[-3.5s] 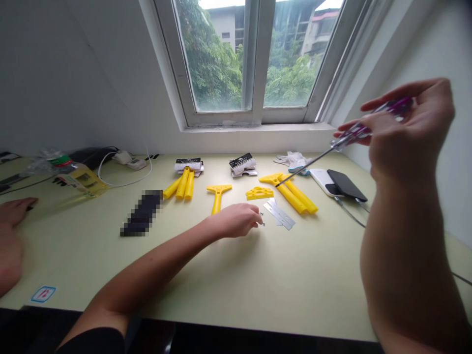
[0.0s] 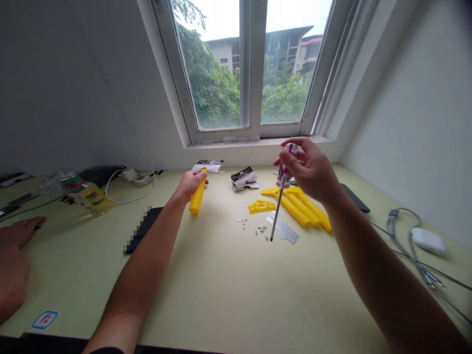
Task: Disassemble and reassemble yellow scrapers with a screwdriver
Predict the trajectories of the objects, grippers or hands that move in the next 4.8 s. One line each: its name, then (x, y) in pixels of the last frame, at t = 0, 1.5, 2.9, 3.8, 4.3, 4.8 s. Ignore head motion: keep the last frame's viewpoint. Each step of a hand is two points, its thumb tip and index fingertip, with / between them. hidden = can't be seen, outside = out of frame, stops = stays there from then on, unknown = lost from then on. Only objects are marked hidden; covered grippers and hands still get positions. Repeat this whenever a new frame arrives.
purple and clear screwdriver: (284, 180) (228, 238) stops
yellow scraper with blade: (198, 192) (237, 221) (236, 225) (244, 226) (253, 219) (252, 219)
black and white cardboard sleeve: (207, 166) (238, 184) (243, 199) (250, 199) (256, 189) (255, 189)
black smartphone: (143, 230) (143, 230) (143, 230) (143, 230) (150, 225) (164, 250)
left hand: (207, 174)/(206, 177) (247, 188)/(249, 200) (237, 193)/(236, 194) (244, 194)/(246, 197) (158, 226)/(136, 215) (168, 264)/(146, 243)
right hand: (281, 154)/(283, 146) (249, 192)/(251, 198) (259, 191)/(258, 190) (257, 193)/(263, 191) (263, 187)/(270, 183) (263, 187)/(270, 184)

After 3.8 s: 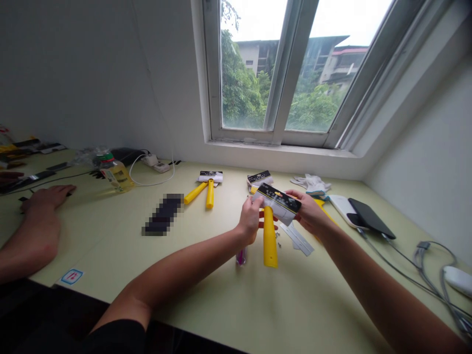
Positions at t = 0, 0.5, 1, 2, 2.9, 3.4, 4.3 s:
yellow scraper with blade: (269, 228) (276, 222) (276, 222) (263, 216) (269, 208) (271, 191) (282, 187)
black and white cardboard sleeve: (277, 203) (282, 194) (281, 194) (271, 192) (267, 198) (275, 205) (286, 206)
black smartphone: (163, 214) (168, 211) (181, 237) (218, 247) stops
left hand: (265, 197)/(266, 201) (175, 213)/(155, 199) (182, 251)/(163, 227) (263, 172)/(259, 169) (263, 185)/(267, 181) (269, 195)/(268, 199) (279, 204)/(275, 209)
right hand: (279, 198)/(284, 197) (287, 193)/(293, 191) (287, 194)/(293, 191) (272, 185)/(278, 184) (281, 181)/(283, 183) (292, 175)/(296, 175) (282, 182)/(277, 188)

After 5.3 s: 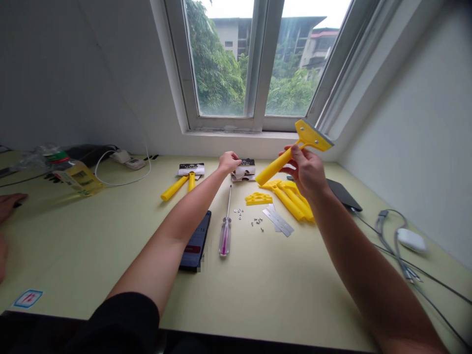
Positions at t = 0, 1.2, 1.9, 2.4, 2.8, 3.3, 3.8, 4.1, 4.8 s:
purple and clear screwdriver: (226, 227) (226, 227) (226, 227) (244, 196) (262, 190) (290, 180) (299, 195) (342, 183) (289, 199)
yellow scraper with blade: (291, 154) (259, 179) (190, 187) (206, 203) (252, 260) (265, 252) (271, 253) (271, 249) (264, 246)
small metal screw: hidden (259, 144) (182, 158) (225, 205) (257, 239) (264, 240) (270, 245) (269, 242) (265, 236)
left hand: (241, 160)/(239, 160) (229, 201)/(233, 199) (200, 206)/(193, 201) (212, 218)/(213, 214) (237, 276)/(240, 270) (250, 269)/(263, 250) (250, 270)/(266, 253) (255, 262)/(264, 260) (254, 254)/(263, 241)
right hand: (294, 143)/(287, 149) (260, 165)/(252, 171) (240, 240)/(218, 241) (252, 207)/(239, 202) unknown

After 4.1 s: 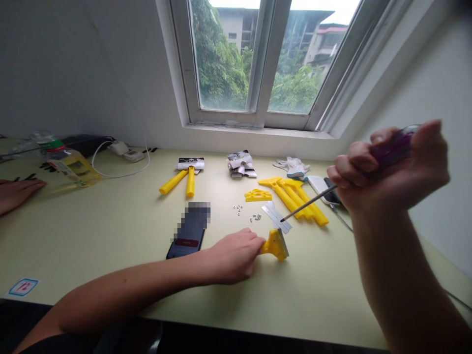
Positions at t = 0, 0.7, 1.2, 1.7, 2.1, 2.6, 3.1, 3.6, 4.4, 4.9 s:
purple and clear screwdriver: (347, 181) (291, 197) (298, 196) (300, 190) (290, 186) (292, 185) (300, 181) (319, 177) (295, 201) (294, 202)
yellow scraper with blade: (268, 246) (262, 242) (262, 243) (262, 242) (264, 245) (251, 246) (251, 246) (251, 246) (262, 247) (262, 248)
left hand: (252, 258)/(262, 256) (252, 250)/(261, 237) (251, 251)/(260, 239) (251, 252)/(260, 238) (256, 258)/(262, 242) (257, 215)/(257, 216) (253, 214)/(254, 217) (255, 207)/(254, 209) (257, 250)/(261, 239) (256, 250)/(261, 240)
right hand: (433, 117)/(385, 147) (304, 157)/(303, 177) (303, 153)/(306, 174) (318, 146)/(316, 167) (311, 149)/(305, 168) (316, 145)/(307, 164) (329, 141)/(316, 162) (350, 137)/(335, 160) (319, 160)/(306, 181) (321, 157)/(308, 179)

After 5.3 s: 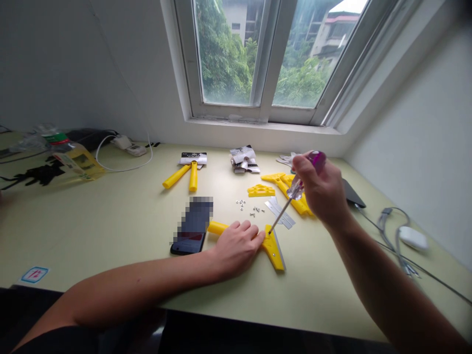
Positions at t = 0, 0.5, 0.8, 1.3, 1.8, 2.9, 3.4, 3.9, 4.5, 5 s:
purple and clear screwdriver: (297, 189) (304, 199) (308, 193) (312, 190) (312, 192) (317, 196) (320, 198) (321, 198) (322, 198) (320, 195)
left hand: (259, 244)/(264, 234) (260, 246)/(266, 239) (259, 247)/(268, 238) (260, 247)/(268, 239) (259, 245)/(267, 238) (260, 246)/(266, 238) (259, 246)/(267, 236) (261, 246)/(272, 239) stops
right hand: (297, 157)/(296, 171) (315, 162)/(316, 167) (313, 171)/(314, 162) (313, 164)/(322, 166) (317, 161)/(319, 162) (331, 176)/(327, 154) (333, 173)/(324, 158) unknown

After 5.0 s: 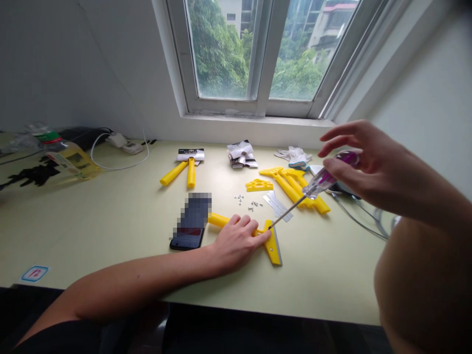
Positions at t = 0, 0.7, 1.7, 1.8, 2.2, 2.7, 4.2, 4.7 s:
purple and clear screwdriver: (316, 187) (319, 172) (322, 161) (324, 161) (329, 162) (324, 189) (324, 233) hidden
yellow scraper with blade: (267, 240) (266, 239) (256, 236) (256, 236) (261, 239) (263, 237) stops
small metal screw: (269, 228) (268, 219) (259, 206) (260, 206) hidden hidden hidden hidden
left hand: (259, 241)/(270, 233) (259, 243)/(270, 234) (257, 205)/(257, 208) (256, 204)/(256, 208) (261, 240)/(260, 230) (259, 239)/(257, 237) (258, 238)/(260, 237) (259, 238)/(261, 236)
right hand: (320, 165)/(321, 143) (339, 155)/(340, 127) (338, 151)/(352, 110) (338, 151)/(353, 110) (348, 148)/(361, 101) (370, 117)/(356, 145) (368, 189)/(370, 228) unknown

